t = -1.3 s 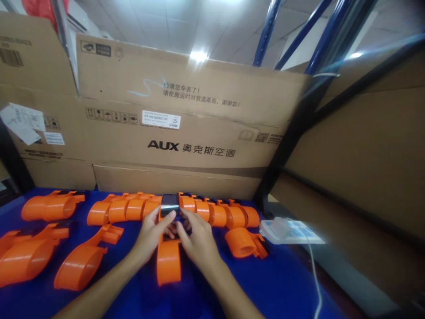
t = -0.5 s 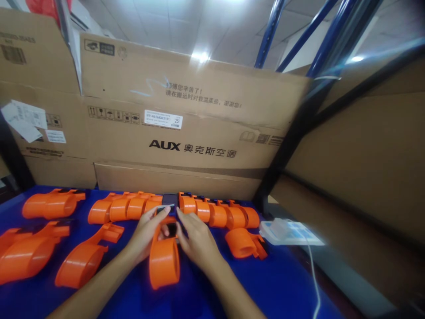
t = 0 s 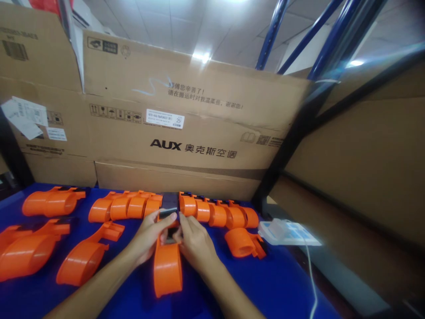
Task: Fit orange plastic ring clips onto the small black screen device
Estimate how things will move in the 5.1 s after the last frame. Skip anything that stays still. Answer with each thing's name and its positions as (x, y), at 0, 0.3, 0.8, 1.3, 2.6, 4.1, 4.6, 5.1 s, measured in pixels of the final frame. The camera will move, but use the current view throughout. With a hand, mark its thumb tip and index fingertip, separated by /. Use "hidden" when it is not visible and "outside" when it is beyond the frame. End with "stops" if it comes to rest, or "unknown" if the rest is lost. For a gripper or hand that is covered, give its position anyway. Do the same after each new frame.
orange plastic ring clip: (167, 264) (166, 262) (158, 268) (160, 270) hidden hidden hidden (166, 225)
right hand: (182, 227)/(176, 211) (181, 226)/(175, 210) (189, 219)/(183, 216) (200, 231)/(195, 232) (182, 235)/(179, 230) (188, 218)/(186, 221) (176, 224)/(172, 225) (168, 245)/(175, 211)

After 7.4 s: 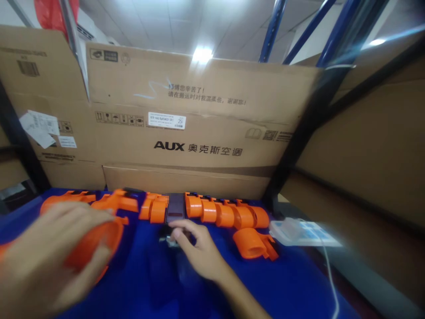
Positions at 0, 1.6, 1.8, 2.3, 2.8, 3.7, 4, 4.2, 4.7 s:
orange plastic ring clip: (98, 244) (179, 246) (179, 248) (153, 240) (162, 246) (177, 271) (174, 263) stops
left hand: (104, 235)/(112, 221) (180, 210)/(178, 201) (179, 209)/(177, 201) (154, 197)/(161, 209) (165, 205)/(165, 206) (181, 218)/(181, 216) (176, 212)/(178, 213) (178, 214)/(179, 213) (180, 216)/(179, 217)
right hand: (175, 230)/(169, 225) (192, 217)/(191, 229) (192, 217)/(195, 230) (190, 227)/(185, 220) (190, 231)/(187, 230) (189, 227)/(184, 216) (187, 227)/(182, 209) (189, 228)/(183, 208) (189, 231)/(182, 211)

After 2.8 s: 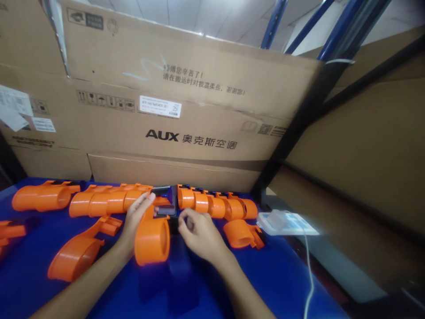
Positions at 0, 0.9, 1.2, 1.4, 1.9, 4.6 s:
orange plastic ring clip: (152, 237) (167, 262) (164, 255) (168, 255) (166, 258) (149, 250)
left hand: (157, 197)/(157, 198) (173, 210)/(173, 208) (168, 204)/(170, 205) (170, 206)/(171, 205) (172, 208)/(171, 209) (158, 197)/(160, 202)
right hand: (182, 223)/(179, 222) (181, 219)/(176, 208) (178, 219)/(175, 201) (181, 220)/(175, 199) (181, 223)/(174, 203) (173, 211)/(170, 210)

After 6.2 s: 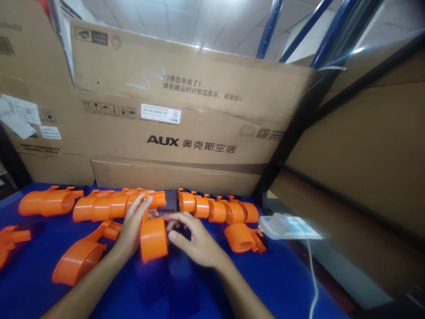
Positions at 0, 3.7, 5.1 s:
orange plastic ring clip: (153, 235) (57, 270) (57, 270)
orange plastic ring clip: (59, 202) (187, 234) (167, 251)
left hand: (153, 197)/(152, 196) (179, 224)/(174, 201) (168, 207)/(170, 205)
right hand: (170, 235)/(166, 221) (191, 202)/(185, 199) (182, 215)/(177, 218)

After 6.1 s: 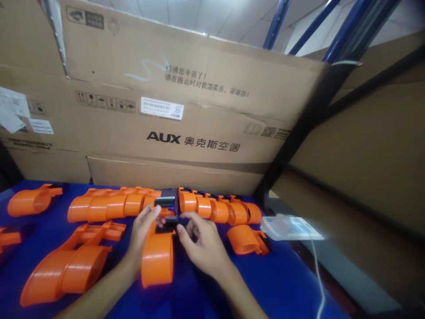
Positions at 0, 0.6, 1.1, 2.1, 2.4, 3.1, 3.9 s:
orange plastic ring clip: (157, 254) (167, 266) (165, 265) (169, 270) (158, 276) (163, 272) (154, 260)
left hand: (161, 206)/(160, 212) (174, 212)/(173, 215) (171, 209)/(170, 213) (176, 215)/(174, 215) (173, 212)/(175, 217) (174, 212)/(175, 216) (156, 201)/(164, 217)
right hand: (181, 227)/(179, 218) (183, 224)/(181, 208) (181, 223)/(178, 206) (183, 227)/(178, 210) (195, 217)/(189, 215) (202, 224)/(197, 220) (183, 227)/(178, 222)

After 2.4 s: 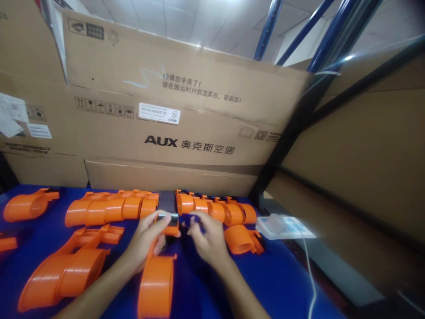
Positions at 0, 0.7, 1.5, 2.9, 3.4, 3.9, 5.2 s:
orange plastic ring clip: (156, 280) (161, 275) (152, 263) (151, 267) (135, 249) (155, 248) (55, 213)
orange plastic ring clip: (26, 206) (26, 206) (26, 206) (26, 206) (26, 206) (26, 206) (36, 208)
left hand: (171, 215)/(173, 220) (171, 214)/(173, 218) (153, 204)/(162, 220) (158, 207)/(160, 211) (136, 193)/(142, 199) (138, 198)/(150, 196) (47, 208)/(58, 183)
right hand: (192, 219)/(186, 217) (198, 226)/(193, 222) (180, 229)/(176, 225) (192, 207)/(191, 209) (173, 238)/(169, 240) (164, 267)/(165, 216) (200, 211)/(188, 209)

